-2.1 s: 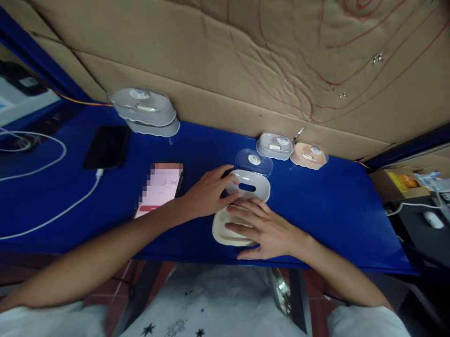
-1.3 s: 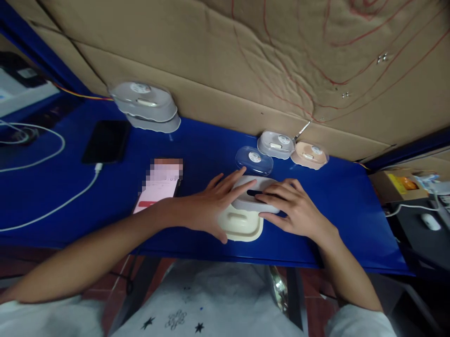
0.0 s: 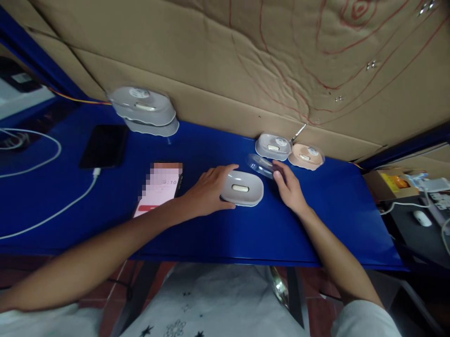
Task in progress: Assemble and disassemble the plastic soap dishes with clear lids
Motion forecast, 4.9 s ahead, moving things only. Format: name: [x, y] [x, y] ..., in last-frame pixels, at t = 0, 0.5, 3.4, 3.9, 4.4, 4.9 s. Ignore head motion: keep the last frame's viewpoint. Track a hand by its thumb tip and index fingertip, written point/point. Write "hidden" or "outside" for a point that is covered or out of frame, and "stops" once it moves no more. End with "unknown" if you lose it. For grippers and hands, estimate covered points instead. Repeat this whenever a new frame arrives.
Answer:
clear lid with sticker: [262, 167] [245, 185] [246, 178] [245, 175] [238, 186] [238, 182]
right hand: [275, 174]/[272, 162] [253, 201]/[245, 181] [250, 202]/[251, 172] [251, 198]/[254, 169] [253, 197]/[247, 175] [249, 202]/[241, 183]

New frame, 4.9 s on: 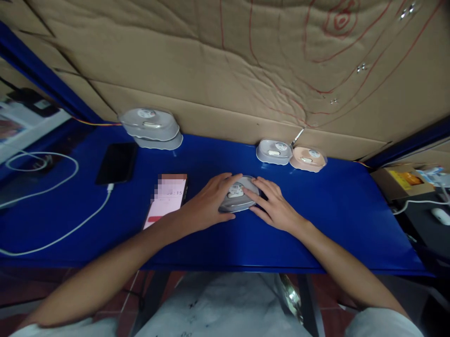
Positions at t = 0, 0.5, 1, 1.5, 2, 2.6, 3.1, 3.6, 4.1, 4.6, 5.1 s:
gray slotted soap dish tray: [238, 197] [237, 199] [239, 200] [239, 199] [238, 197] [306, 194] [333, 167] [318, 163] stops
clear lid with sticker: [238, 190] [237, 192] [239, 193] [238, 192] [238, 190] [307, 187] [335, 161] [319, 158] stops
gray slotted soap dish tray: [274, 154] [274, 154] [274, 154] [274, 154] [274, 154] [274, 154] [274, 154] [242, 152] [248, 202] [243, 197] [278, 166]
cream soap dish base: hidden hidden hidden hidden hidden hidden hidden hidden [248, 200] [243, 195] [258, 202]
clear lid with sticker: [276, 148] [276, 148] [276, 148] [276, 148] [276, 148] [276, 148] [276, 148] [244, 145] [261, 173] [256, 170] [256, 170]
left hand: [233, 214]/[242, 175] [239, 214]/[243, 180] [240, 214]/[245, 181] [236, 211]/[244, 181] [237, 210]/[243, 178] [237, 211]/[242, 189] [238, 211]/[242, 194] [235, 198]/[239, 174] [239, 218]/[244, 179] [240, 216]/[245, 178] [244, 207]/[246, 184]
right hand: [252, 208]/[242, 190] [250, 213]/[243, 191] [252, 211]/[246, 192] [251, 210]/[248, 188] [252, 207]/[253, 181] [317, 207]/[323, 186] [338, 172]/[345, 163] [252, 166]/[251, 148] [271, 185]/[270, 175] [252, 215]/[244, 199] [298, 163]/[279, 165]

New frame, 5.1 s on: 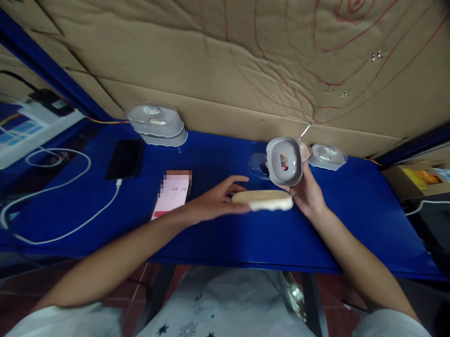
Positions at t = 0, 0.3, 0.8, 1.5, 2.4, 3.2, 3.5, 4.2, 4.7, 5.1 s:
gray slotted soap dish tray: [284, 162] [282, 162] [252, 186] [257, 193] [249, 191] [249, 190] [248, 190] [322, 189] [342, 164] [317, 158]
cream soap dish base: [262, 199] [254, 187] [251, 186] [257, 192] hidden hidden hidden hidden hidden hidden
clear lid with sticker: [258, 165] [258, 165] [258, 165] [263, 165] [251, 184] [251, 182] [250, 183] [325, 183] [345, 158] [319, 153]
peach slotted soap dish tray: [304, 154] [304, 154] [304, 154] [304, 154] [304, 154] [304, 154] [304, 154] [304, 154] [304, 154] [239, 146]
clear lid with sticker: [304, 147] [304, 147] [304, 147] [304, 147] [304, 147] [304, 147] [304, 147] [304, 147] [304, 147] [241, 138]
left hand: [249, 204]/[250, 180] [245, 201]/[239, 168] [246, 207]/[238, 164] [246, 214]/[250, 179] [240, 203]/[244, 169] [240, 202]/[243, 170] [240, 203]/[246, 171] [243, 205]/[248, 183] [242, 201]/[248, 186] [237, 187]/[241, 165]
right hand: [305, 160]/[284, 162] [303, 162]/[283, 165] [262, 204]/[253, 188] [277, 180]/[271, 167] [263, 206]/[255, 183] [262, 201]/[254, 180] [261, 204]/[250, 186] [333, 203]/[332, 186] [353, 165]/[349, 158] [250, 160]/[247, 140]

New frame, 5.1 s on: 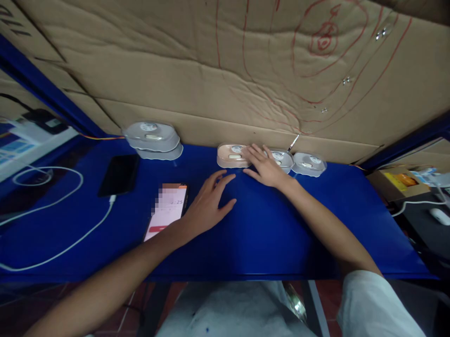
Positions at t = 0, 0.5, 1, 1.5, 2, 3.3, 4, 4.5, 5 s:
peach slotted soap dish tray: [233, 158] [249, 217] [247, 214] [250, 201] [249, 197] [249, 204] [249, 204] [249, 204] [260, 206]
cream soap dish base: hidden [249, 217] [248, 213] [263, 213] [250, 226] [239, 239] [247, 214] [256, 207] [224, 181]
clear lid with sticker: [235, 152] [246, 197] [250, 177] stops
left hand: [232, 198]/[236, 176] [243, 235]/[250, 193] [246, 231]/[253, 208] [233, 215]/[257, 214] [244, 248]/[254, 234] unknown
right hand: [244, 171]/[241, 152] [263, 212]/[260, 200] [255, 239]/[247, 205] [265, 207]/[260, 216] [259, 216]/[248, 204] [259, 240]/[260, 228] [262, 238]/[257, 225] [262, 224]/[254, 210] [261, 223]/[256, 200]

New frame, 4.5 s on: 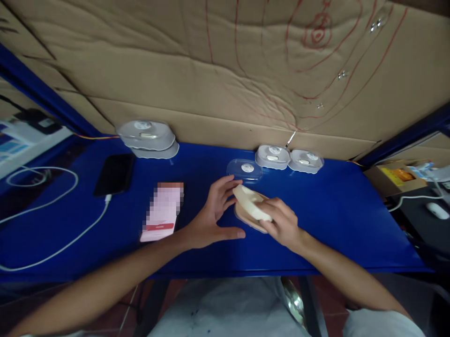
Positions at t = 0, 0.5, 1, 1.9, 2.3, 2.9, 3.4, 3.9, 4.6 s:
peach slotted soap dish tray: [250, 217] [257, 202] [263, 192] [209, 166] [236, 193] [241, 214] [244, 213] [243, 214] [258, 207]
cream soap dish base: [252, 203] [220, 178] [238, 194] hidden hidden hidden hidden hidden hidden
clear lid with sticker: [244, 170] [244, 170] [244, 170] [251, 182] [274, 189] [244, 210] [249, 209] [247, 209] [262, 202]
left hand: [246, 235]/[237, 182] [213, 173]/[207, 161] [229, 197]/[226, 170] [200, 164]/[200, 161] [233, 196]/[227, 173] [246, 235]/[242, 188] [248, 234]/[241, 188] [249, 238]/[239, 188] [247, 229]/[240, 183]
right hand: [257, 220]/[250, 206] [258, 220]/[253, 197] [275, 199]/[268, 178] [252, 202]/[253, 179] [280, 189]/[271, 170] [245, 240]/[249, 199] [245, 240]/[249, 201] [247, 244]/[252, 201] [262, 231]/[262, 193]

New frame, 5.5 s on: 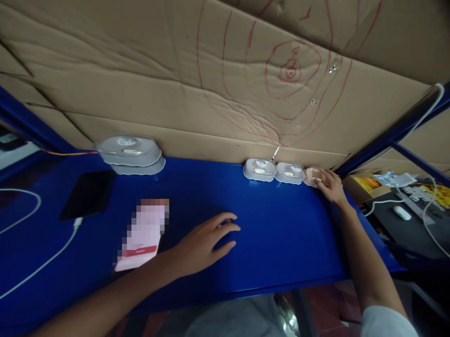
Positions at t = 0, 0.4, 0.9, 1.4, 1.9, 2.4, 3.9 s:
gray slotted soap dish tray: [259, 172] [259, 172] [259, 172] [259, 172] [236, 226] [231, 219] [238, 212]
cream soap dish base: hidden hidden hidden hidden [236, 224] hidden [235, 265]
clear lid with sticker: [260, 166] [260, 166] [260, 166] [260, 166] [238, 200] [243, 189] [243, 189]
peach slotted soap dish tray: [315, 179] [314, 178] [309, 176] [294, 175] stops
clear lid with sticker: [317, 174] [316, 173] [311, 171] [296, 169] stops
left hand: [233, 243]/[242, 233] [232, 244]/[241, 235] [233, 245]/[240, 237] [230, 236]/[239, 226] [226, 241]/[228, 199] [232, 237]/[228, 201] [220, 292]/[241, 241]
right hand: [315, 179]/[318, 170] [312, 179]/[314, 170] [313, 175]/[312, 168] [248, 174]/[246, 159] [243, 217]/[239, 198] [235, 242]/[227, 221] [244, 234]/[238, 211]

